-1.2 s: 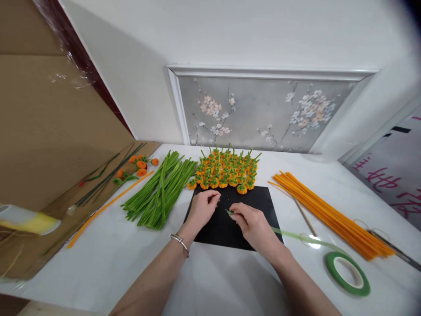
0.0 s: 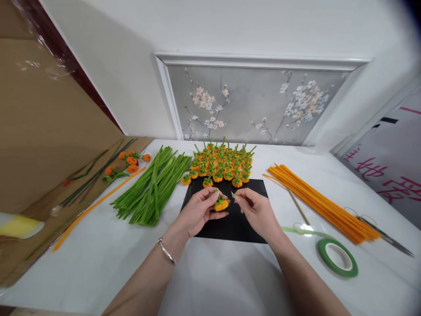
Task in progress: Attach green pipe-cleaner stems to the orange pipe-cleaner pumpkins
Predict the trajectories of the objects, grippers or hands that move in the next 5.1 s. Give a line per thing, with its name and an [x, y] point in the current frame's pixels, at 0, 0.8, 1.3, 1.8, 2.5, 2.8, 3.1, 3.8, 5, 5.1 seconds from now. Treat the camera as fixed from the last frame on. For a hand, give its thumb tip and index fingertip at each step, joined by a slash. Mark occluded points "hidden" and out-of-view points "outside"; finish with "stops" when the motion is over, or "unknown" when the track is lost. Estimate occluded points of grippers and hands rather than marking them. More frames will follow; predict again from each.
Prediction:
orange pipe-cleaner pumpkin with green stem: [221, 204] [219, 201] [227, 206] [228, 209] [227, 209] [225, 208] [225, 209] [227, 209] [227, 200] [226, 198]
left hand: [220, 192]/[221, 196] [225, 208]/[228, 199] [230, 210]/[229, 208] [230, 208]/[235, 207] [229, 211]/[234, 206] [228, 213]/[233, 205] [227, 212]/[234, 208] [227, 210]/[234, 209] [226, 208]/[234, 205] [226, 208]/[234, 203]
right hand: [237, 196]/[234, 200] [234, 200]/[232, 204] [236, 199]/[233, 203] [236, 204]/[231, 208] [236, 205]/[230, 206] [238, 207]/[230, 207] [237, 207]/[229, 209] [234, 205]/[230, 210] [236, 203]/[231, 208] [236, 203]/[232, 206]

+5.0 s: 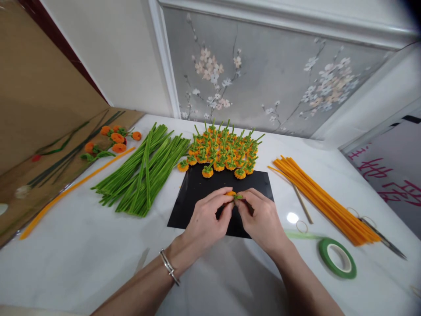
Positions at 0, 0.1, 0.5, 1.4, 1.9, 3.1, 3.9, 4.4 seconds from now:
green floral tape strip: [289, 234] [289, 234] [287, 235] [293, 235] [298, 235] [303, 232] [295, 228] [296, 234]
left hand: [229, 203]/[237, 200] [229, 204]/[238, 198] [228, 207]/[240, 197] [227, 189]/[235, 190] [238, 211]/[237, 190] [239, 213]/[234, 182] [235, 206]/[236, 192] [228, 205]/[241, 193]

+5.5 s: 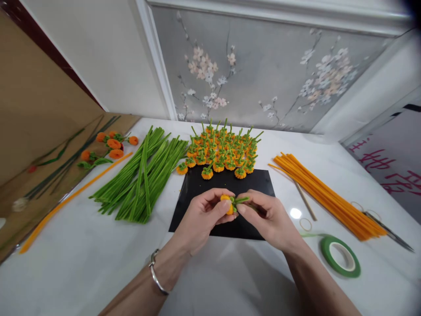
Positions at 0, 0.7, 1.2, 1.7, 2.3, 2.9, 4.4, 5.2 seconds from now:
orange pipe-cleaner pumpkin with green stem: [228, 205] [230, 203] [235, 203] [235, 204] [233, 205] [237, 207] [233, 202] [236, 207]
green floral tape strip: [303, 235] [298, 234] [299, 234] [300, 231] [303, 232] [300, 232] [305, 225] [306, 230]
left hand: [232, 200]/[233, 197] [232, 200]/[233, 193] [236, 207]/[230, 185] [232, 210]/[241, 198] [242, 214]/[239, 198] [235, 202]/[238, 198] [237, 210]/[232, 194] [223, 196]/[232, 188]
right hand: [239, 207]/[234, 212] [240, 201]/[238, 206] [243, 200]/[238, 204] [242, 199]/[239, 204] [243, 201]/[240, 206] [247, 201]/[241, 206] [248, 200]/[246, 199] [249, 204]/[244, 208]

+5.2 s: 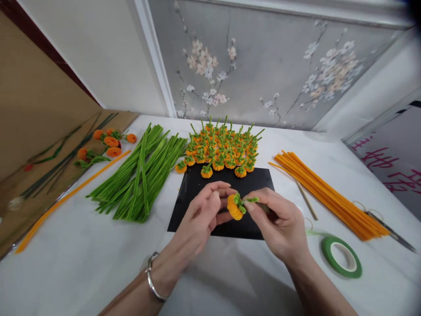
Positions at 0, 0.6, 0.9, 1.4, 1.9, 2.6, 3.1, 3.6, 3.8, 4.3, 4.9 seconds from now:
orange pipe-cleaner pumpkin with green stem: [236, 207] [233, 206] [233, 209] [233, 209] [230, 206] [232, 212] [224, 209] [224, 207] [226, 209] [230, 213] [232, 211]
green floral tape strip: [309, 233] [305, 232] [304, 232] [297, 236] [296, 239] [301, 238] [298, 237] [301, 240] stops
left hand: [222, 196]/[232, 187] [239, 213]/[238, 203] [229, 199]/[239, 203] [234, 210]/[240, 210] [231, 205]/[234, 208] [228, 198]/[240, 200] [232, 211]/[236, 208] [228, 207]/[235, 205] [228, 208]/[237, 206] [231, 198]/[234, 195] [233, 212]/[242, 207]
right hand: [249, 204]/[244, 208] [248, 204]/[241, 208] [248, 205]/[236, 208] [240, 205]/[238, 211] [240, 206]/[234, 209] [244, 205]/[242, 210] [238, 205]/[237, 210] [239, 202]/[235, 204] [237, 202]/[237, 212] [241, 205]/[240, 214] [242, 201]/[240, 208]

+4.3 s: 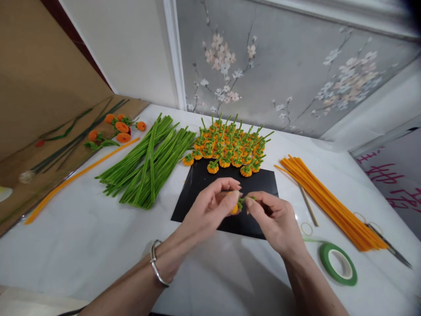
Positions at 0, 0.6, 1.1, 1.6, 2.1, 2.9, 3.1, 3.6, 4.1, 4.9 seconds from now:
orange pipe-cleaner pumpkin with green stem: [236, 207] [238, 205] [237, 203] [238, 200] [233, 198] [228, 198] [229, 200] [230, 204] [224, 213] [232, 205]
left hand: [239, 193]/[241, 190] [238, 207]/[248, 203] [239, 191]/[241, 196] [244, 207]/[237, 179] [242, 207]/[242, 194] [243, 205]/[240, 197] [241, 206]/[241, 197] [243, 210]/[243, 191] [235, 198]/[237, 207] [250, 222]/[245, 185]
right hand: [247, 201]/[245, 209] [249, 197]/[245, 204] [249, 201]/[244, 205] [253, 201]/[247, 203] [252, 202]/[244, 201] [249, 204]/[240, 205] [246, 204]/[243, 205] [251, 207]/[249, 213] [252, 210]/[237, 213] [252, 204]/[248, 208]

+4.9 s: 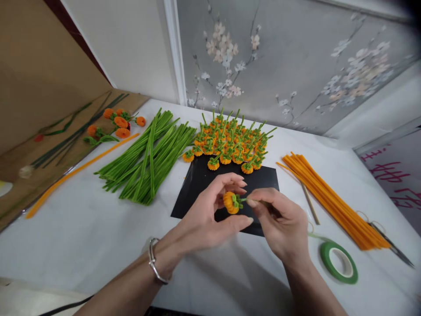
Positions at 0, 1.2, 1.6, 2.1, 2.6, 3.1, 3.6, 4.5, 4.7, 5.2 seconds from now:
orange pipe-cleaner pumpkin with green stem: [232, 203] [232, 200] [233, 205] [235, 193] [237, 200] [235, 194] [230, 197] [226, 202] [227, 200] [237, 199]
green floral tape strip: [310, 234] [320, 237] [320, 236] [315, 233] [320, 235] [322, 234] [310, 232] [310, 233] [312, 234] [316, 233]
left hand: [251, 220]/[246, 182] [241, 206]/[243, 198] [235, 190]/[240, 194] [245, 207]/[241, 183] [240, 194]/[246, 191] [237, 187]/[239, 189] [249, 211]/[243, 196] [244, 200]/[243, 210] [242, 197]/[241, 208] [247, 205]/[244, 196]
right hand: [253, 202]/[249, 205] [261, 200]/[251, 202] [260, 202]/[249, 201] [258, 198]/[252, 200] [264, 198]/[253, 198] [268, 192]/[259, 191] [251, 198]/[248, 211] [245, 204]/[242, 210] [246, 206]/[244, 214] [253, 200]/[253, 205]

